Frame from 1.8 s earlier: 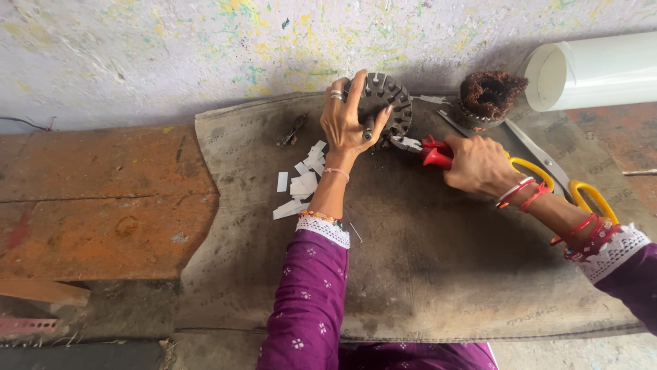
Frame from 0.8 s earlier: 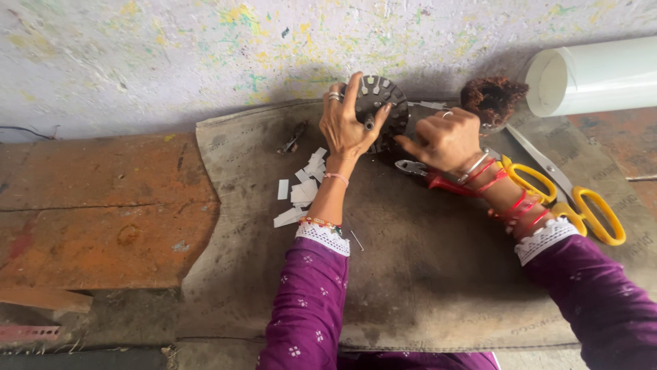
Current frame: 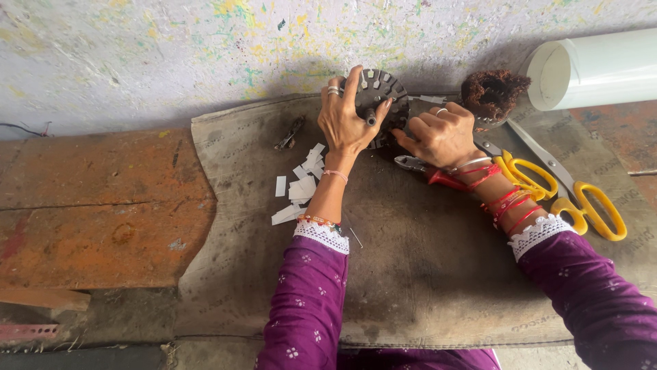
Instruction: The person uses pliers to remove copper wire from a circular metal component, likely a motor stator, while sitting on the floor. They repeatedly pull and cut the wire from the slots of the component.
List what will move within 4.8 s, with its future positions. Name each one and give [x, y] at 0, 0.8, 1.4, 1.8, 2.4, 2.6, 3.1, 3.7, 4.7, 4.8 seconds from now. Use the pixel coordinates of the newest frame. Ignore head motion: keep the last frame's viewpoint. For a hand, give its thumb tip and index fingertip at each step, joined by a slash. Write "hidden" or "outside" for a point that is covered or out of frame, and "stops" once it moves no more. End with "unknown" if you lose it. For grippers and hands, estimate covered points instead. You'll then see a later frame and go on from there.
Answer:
right hand: [395, 132]/[427, 138] [403, 123]/[418, 123] [389, 122]/[413, 102] [417, 96]/[422, 94] [407, 144]/[396, 124] [408, 145]/[395, 125] [411, 153]/[395, 126] [412, 147]/[398, 124] [408, 147]/[393, 124] [408, 151]/[394, 122]

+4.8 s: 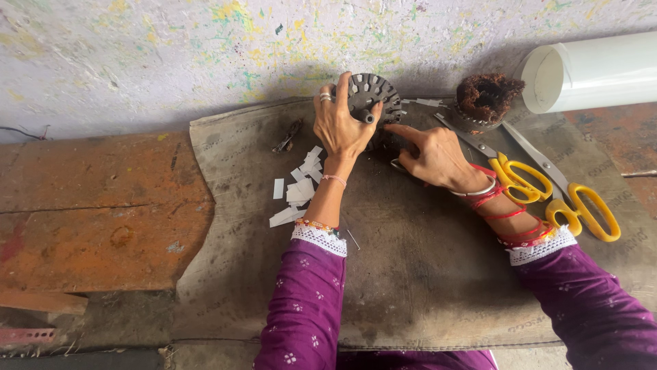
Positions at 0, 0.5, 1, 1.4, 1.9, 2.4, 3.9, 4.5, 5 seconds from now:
red-handled pliers: [434, 178] [434, 178] [434, 178] [434, 178] [434, 178] [434, 178] [436, 163] [429, 148] [429, 149]
right hand: [405, 154]/[390, 126] [402, 150]/[399, 141] [402, 154]/[389, 130] [407, 157]/[388, 134] [405, 155]/[387, 131] [404, 155]/[384, 132] [449, 175]/[455, 158] [438, 164]/[446, 149] [438, 166]/[449, 151]

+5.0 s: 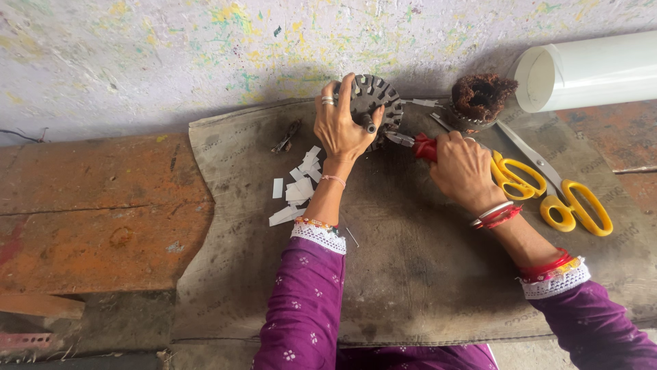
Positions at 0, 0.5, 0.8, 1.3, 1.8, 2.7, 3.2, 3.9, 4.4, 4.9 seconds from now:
red-handled pliers: [427, 148] [428, 148] [428, 148] [429, 152] [431, 149] [427, 177] stops
right hand: [437, 165]/[447, 150] [436, 163]/[444, 150] [439, 163]/[449, 150] [443, 165]/[438, 149] [442, 164]/[444, 144] [398, 142]/[429, 144] [392, 137]/[421, 141] [388, 133]/[418, 139] [398, 127]/[420, 138] [391, 134]/[419, 140]

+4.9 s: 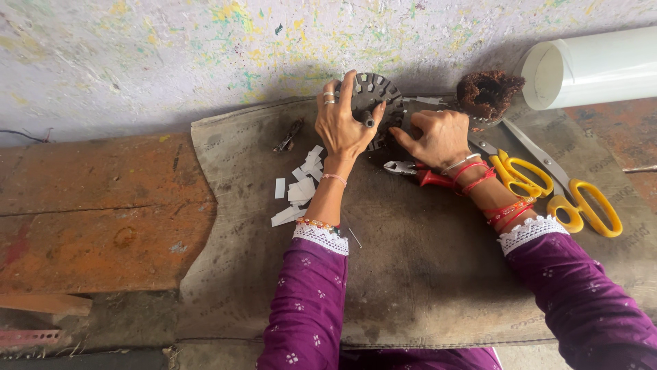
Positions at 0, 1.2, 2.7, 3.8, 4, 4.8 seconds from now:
right hand: [392, 132]/[422, 137] [394, 131]/[421, 135] [405, 158]/[394, 150] [416, 147]/[396, 128] [414, 150]/[392, 131] [413, 152]/[394, 134]

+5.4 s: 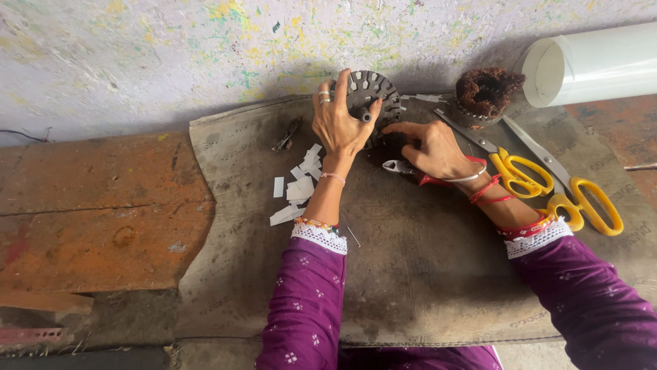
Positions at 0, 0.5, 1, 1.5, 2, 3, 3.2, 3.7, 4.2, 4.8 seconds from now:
red-handled pliers: [427, 174] [426, 170] [434, 161] [427, 146] [424, 147] [428, 150] stops
right hand: [408, 150]/[389, 132] [424, 193]/[425, 153] [447, 175]/[453, 160] [436, 163]/[444, 148] [431, 163]/[440, 144] [442, 163]/[439, 152] [445, 160]/[442, 135] [437, 159]/[439, 145] [441, 161]/[450, 149] [440, 159]/[444, 147]

